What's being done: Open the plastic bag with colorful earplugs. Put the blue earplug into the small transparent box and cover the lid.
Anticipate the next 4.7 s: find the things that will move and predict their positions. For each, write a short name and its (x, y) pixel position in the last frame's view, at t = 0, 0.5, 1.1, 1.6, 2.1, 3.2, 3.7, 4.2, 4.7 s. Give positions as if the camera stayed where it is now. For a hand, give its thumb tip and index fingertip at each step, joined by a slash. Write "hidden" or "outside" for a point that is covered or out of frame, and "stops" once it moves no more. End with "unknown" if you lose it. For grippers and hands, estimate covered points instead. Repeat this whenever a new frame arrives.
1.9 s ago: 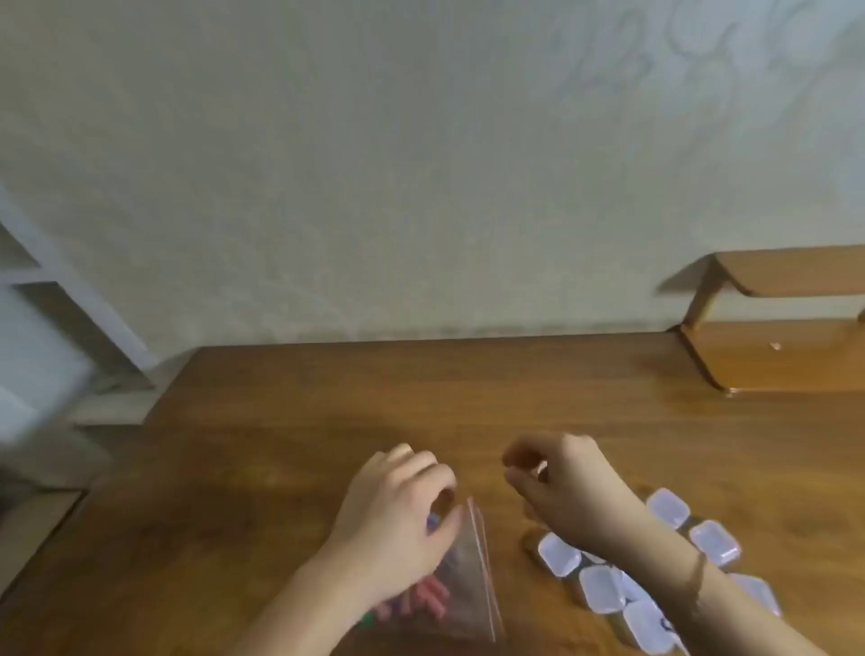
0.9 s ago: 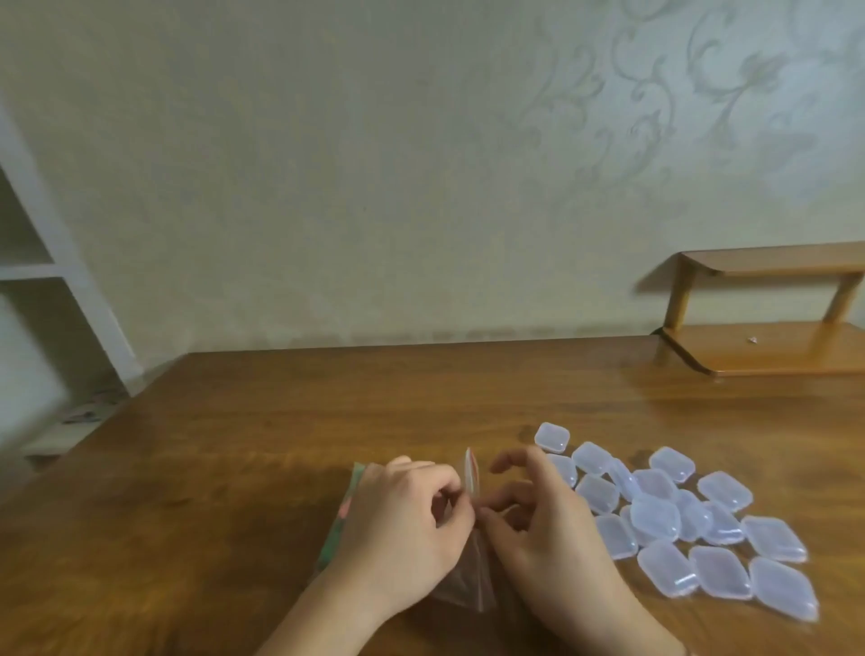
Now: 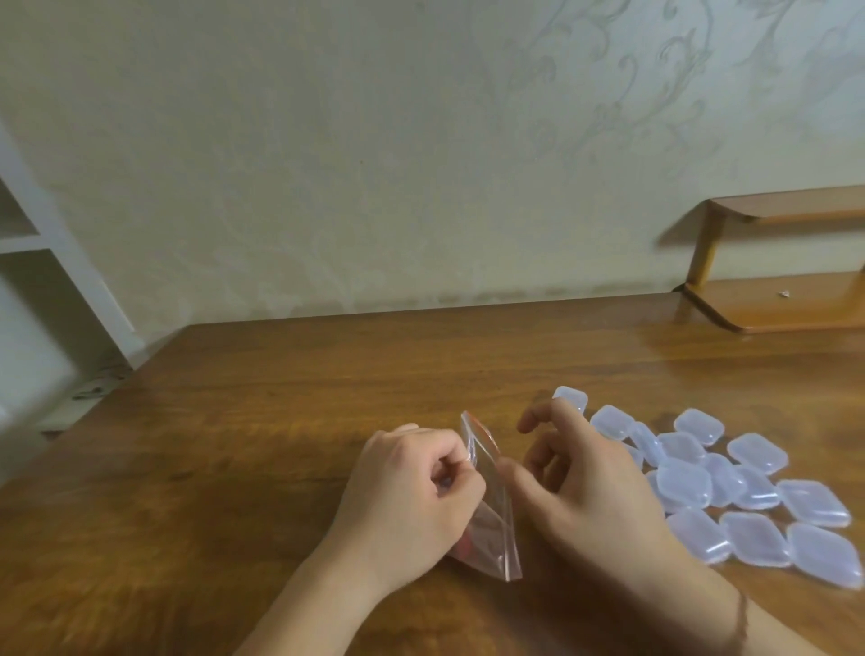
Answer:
clear zip bag of colorful earplugs: (476, 511) (457, 502) (439, 506) (445, 502) (430, 492) (471, 490) (419, 453) stops
small transparent box: (683, 482) (683, 482) (683, 482) (683, 482) (683, 482) (683, 482) (683, 482) (521, 463) (527, 453)
left hand: (479, 467)/(459, 497) (438, 452)/(428, 498) (430, 412)/(425, 452) (400, 432)/(417, 437) (359, 404)/(366, 380) (421, 442)/(416, 385) (422, 403)/(411, 376) (539, 463)/(547, 437) (549, 488)/(535, 419)
right hand: (501, 465)/(519, 440) (501, 457)/(507, 444) (533, 470)/(475, 461) (533, 464)/(490, 439) (539, 456)/(514, 464) (686, 435)/(675, 419) (662, 485)/(665, 450) (505, 514)/(525, 450) (520, 470)/(516, 414)

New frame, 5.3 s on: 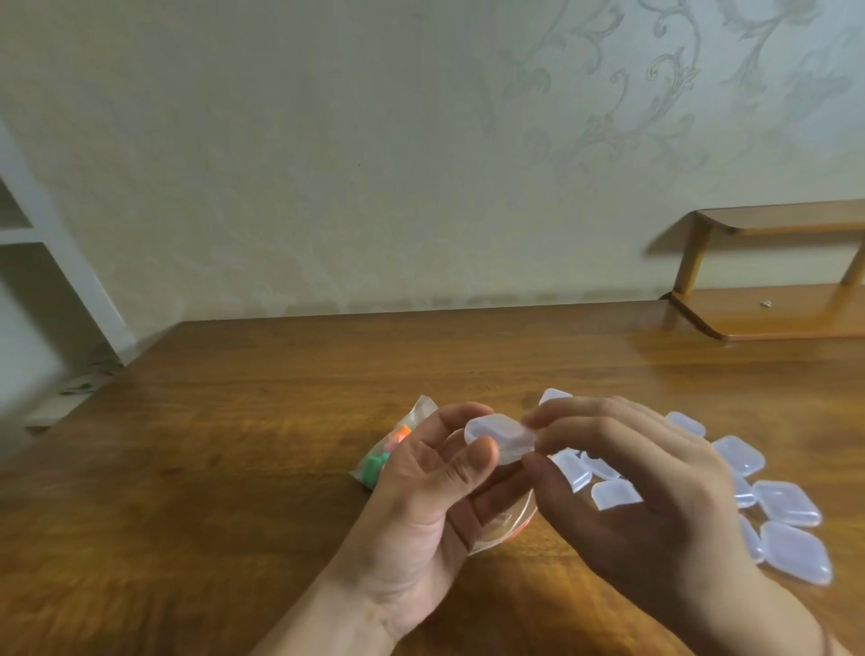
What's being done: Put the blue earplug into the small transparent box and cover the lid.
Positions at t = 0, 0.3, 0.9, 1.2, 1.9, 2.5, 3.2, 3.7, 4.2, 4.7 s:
small transparent box: (499, 437) (503, 442) (545, 485) (423, 396) (393, 418) (402, 417) (469, 449) (473, 453) (478, 454) (484, 454)
blue foam earplug: hidden hidden hidden hidden hidden (517, 466) (587, 396) (585, 397) (558, 406) (487, 449)
left hand: (520, 473)/(510, 415) (527, 470)/(508, 427) (553, 533)/(558, 457) (432, 413)/(452, 374) (395, 394)/(395, 392) (389, 390)/(408, 389) (448, 414)/(486, 410) (456, 415)/(492, 413) (460, 418)/(499, 416) (468, 425)/(505, 422)
right hand: (529, 447)/(539, 453) (524, 456)/(537, 464) (539, 433)/(539, 446) (568, 405)/(555, 391) (460, 512)/(455, 490) (520, 470)/(513, 466) (614, 422)/(599, 397) (605, 407)/(604, 395) (561, 397)/(536, 403) (469, 466)/(495, 465)

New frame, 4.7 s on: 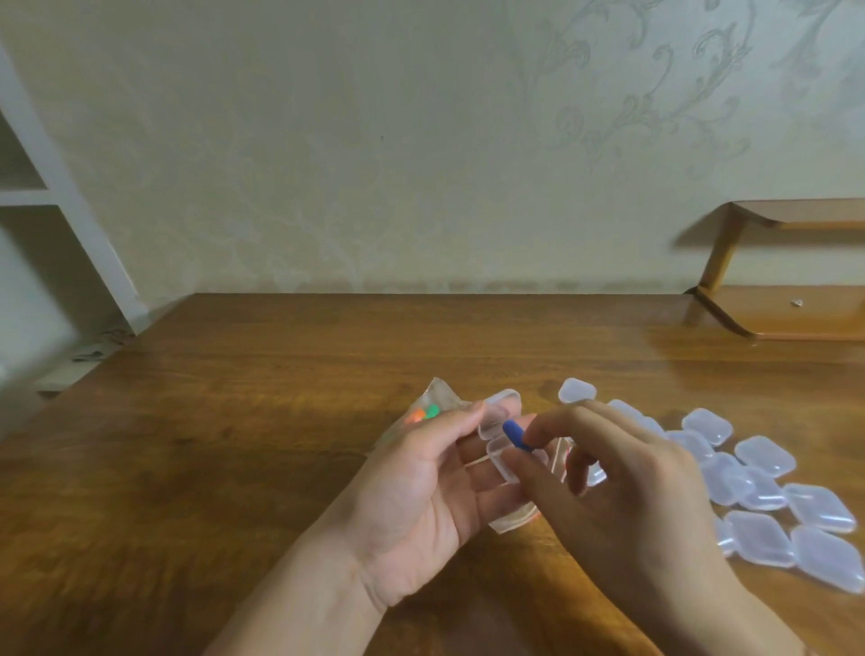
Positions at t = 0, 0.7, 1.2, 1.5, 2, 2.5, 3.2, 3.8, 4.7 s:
small transparent box: (506, 440) (506, 431) (466, 407) (407, 393) (404, 402) (414, 407) (446, 427) (442, 428) (499, 453)
blue foam earplug: (516, 434) (503, 442) (465, 422) (407, 406) (405, 415) (415, 420) (442, 440) (438, 440) (492, 469)
left hand: (497, 409)/(533, 408) (500, 404)/(531, 404) (440, 373)/(480, 372) (387, 364)/(418, 370) (387, 374)/(417, 379) (401, 380)/(428, 382) (436, 394)/(467, 400) (434, 390)/(461, 396) (492, 410)/(530, 420)
right hand: (496, 451)/(524, 451) (500, 464)/(514, 467) (551, 426)/(544, 425) (520, 482)/(503, 486) (473, 481)/(456, 441) (488, 470)/(484, 471) (481, 485)/(474, 470) (491, 479)/(494, 487) (528, 475)/(536, 480)

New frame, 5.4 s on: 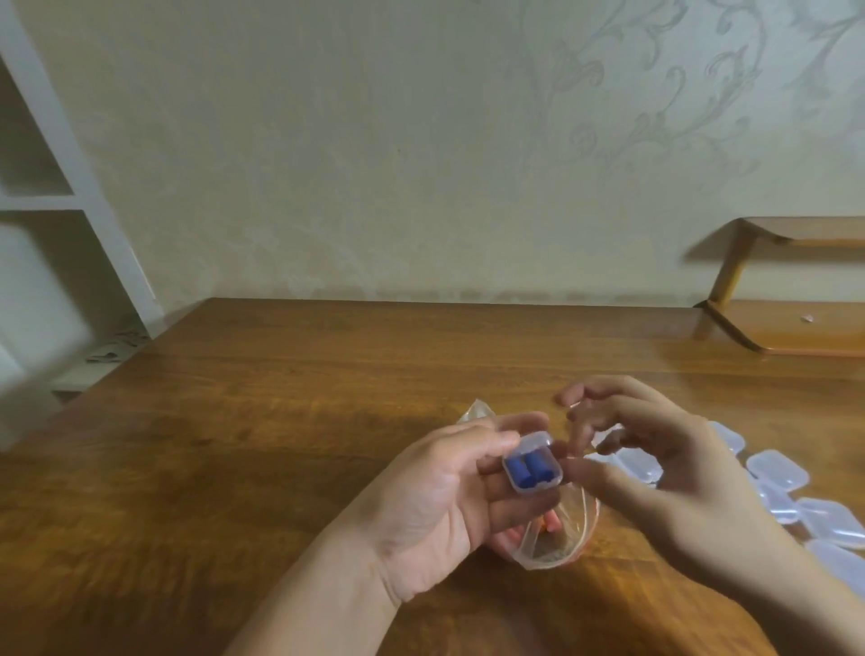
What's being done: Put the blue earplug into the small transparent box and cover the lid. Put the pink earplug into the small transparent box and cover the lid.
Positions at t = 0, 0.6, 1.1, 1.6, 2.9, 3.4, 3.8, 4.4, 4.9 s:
small transparent box: (532, 464) (552, 447) (559, 449) (824, 426) (845, 447) stops
small transparent box: (830, 521) (830, 521) (830, 521) (830, 521) (613, 422) (560, 424) (567, 426) (437, 399) (437, 412)
blue foam earplug: (520, 472) (543, 448) (555, 450) (822, 428) (844, 448) stops
blue foam earplug: (541, 465) (560, 444) (570, 447) (838, 429) (857, 447) stops
left hand: (530, 446)/(553, 427) (559, 473)/(574, 384) (571, 483)/(552, 395) (815, 485)/(789, 362) (610, 415)/(602, 413) (550, 417)/(566, 404) (553, 425)/(583, 410) (442, 380)/(461, 375) (437, 383)/(458, 385)
right hand: (567, 469)/(569, 457) (547, 440)/(567, 401) (549, 489)/(578, 448) (787, 438)/(816, 408) (606, 453)/(608, 413) (583, 440)/(588, 441) (587, 441)/(593, 447) (572, 474)/(578, 493) (504, 492)/(507, 504)

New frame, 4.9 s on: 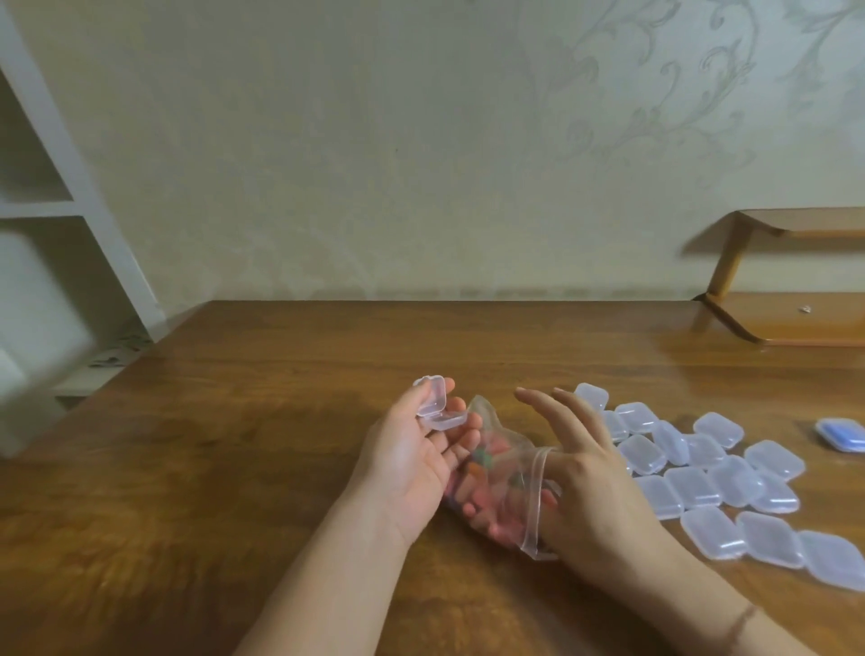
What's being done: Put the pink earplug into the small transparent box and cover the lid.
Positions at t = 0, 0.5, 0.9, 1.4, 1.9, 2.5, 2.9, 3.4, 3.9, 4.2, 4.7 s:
small transparent box: (441, 408) (443, 415) (446, 419) (448, 410) (543, 436) (440, 407) (441, 415) (449, 414) (538, 451) stops
pink foam earplug: hidden hidden hidden (577, 473) (551, 458) (441, 423) (439, 436) (445, 434) (543, 466) (535, 468) (532, 467)
pink foam earplug: hidden hidden hidden hidden hidden hidden hidden (586, 487) (555, 463) stops
left hand: (440, 379)/(460, 382) (437, 384)/(460, 387) (435, 389)/(461, 390) (442, 376)/(463, 377) (528, 397)/(591, 423) (420, 367)/(461, 367) (420, 378)/(458, 380) (428, 375)/(471, 378) (524, 398)/(572, 418) (533, 407)/(581, 406) (537, 410)/(576, 410)
right hand: (508, 486)/(511, 498) (481, 490)/(482, 483) (463, 531)/(467, 487) (555, 492)/(566, 493) (548, 474)/(547, 453) (586, 513)/(592, 539) (498, 531)/(516, 533) (584, 495)/(593, 507) (553, 487)/(552, 468) (567, 481)/(569, 450) (565, 473)/(551, 464)

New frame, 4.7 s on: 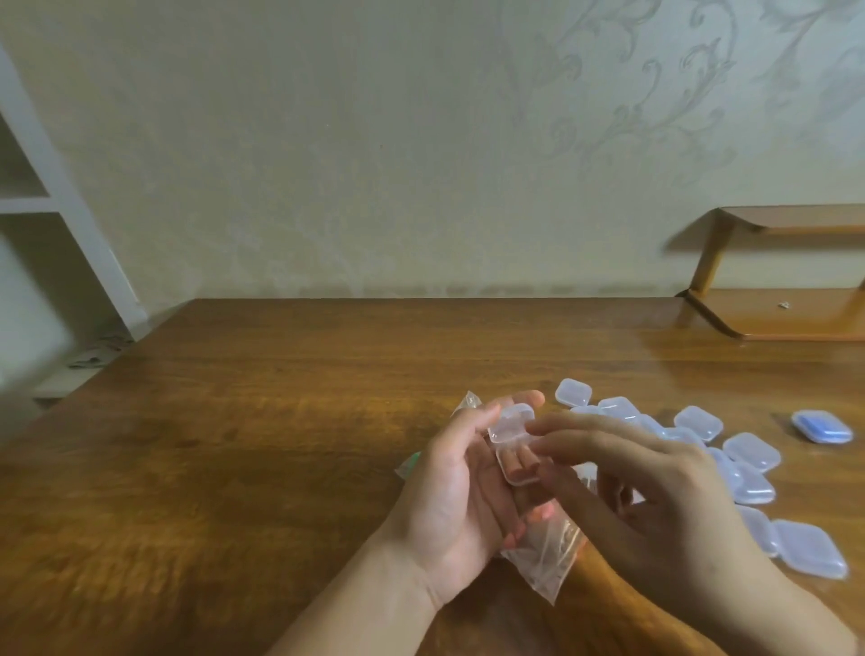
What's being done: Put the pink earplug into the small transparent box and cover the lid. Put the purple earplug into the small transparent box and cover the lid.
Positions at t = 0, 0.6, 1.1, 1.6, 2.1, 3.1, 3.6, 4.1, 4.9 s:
clear zip bag of colorful earplugs: (538, 530) (538, 530) (538, 530) (538, 530) (538, 530) (525, 513) (493, 553) stops
small transparent box: (822, 426) (822, 426) (822, 426) (829, 427) (829, 424) (818, 435) (805, 446) stops
small transparent box: (516, 446) (558, 431) (641, 405) outside (857, 420) stops
small transparent box: (754, 487) (754, 487) hidden hidden hidden (753, 480) (470, 442) (477, 448) (508, 488)
blue foam earplug: (816, 427) (816, 427) (816, 427) (830, 428) (828, 425) (814, 435) (799, 446) stops
blue foam earplug: (828, 426) (828, 426) (828, 426) (844, 428) (843, 425) (828, 435) (812, 445) stops
pink foam earplug: (511, 461) (551, 434) (636, 406) outside (853, 420) stops
pink foam earplug: (528, 457) (565, 431) (649, 406) outside (864, 420) stops
left hand: (515, 404)/(556, 405) (570, 456)/(556, 364) (671, 441)/(632, 368) outside/(850, 398) (860, 440)/(844, 405) (471, 424)/(477, 426) (452, 413)/(498, 419) (481, 439)/(497, 412) (526, 498)/(553, 438)
right hand: (542, 467)/(529, 458) (567, 428)/(566, 407) (630, 409)/(655, 391) outside outside (751, 508)/(737, 476) (491, 464)/(502, 449) (509, 455)/(516, 457) (516, 437)/(500, 421)

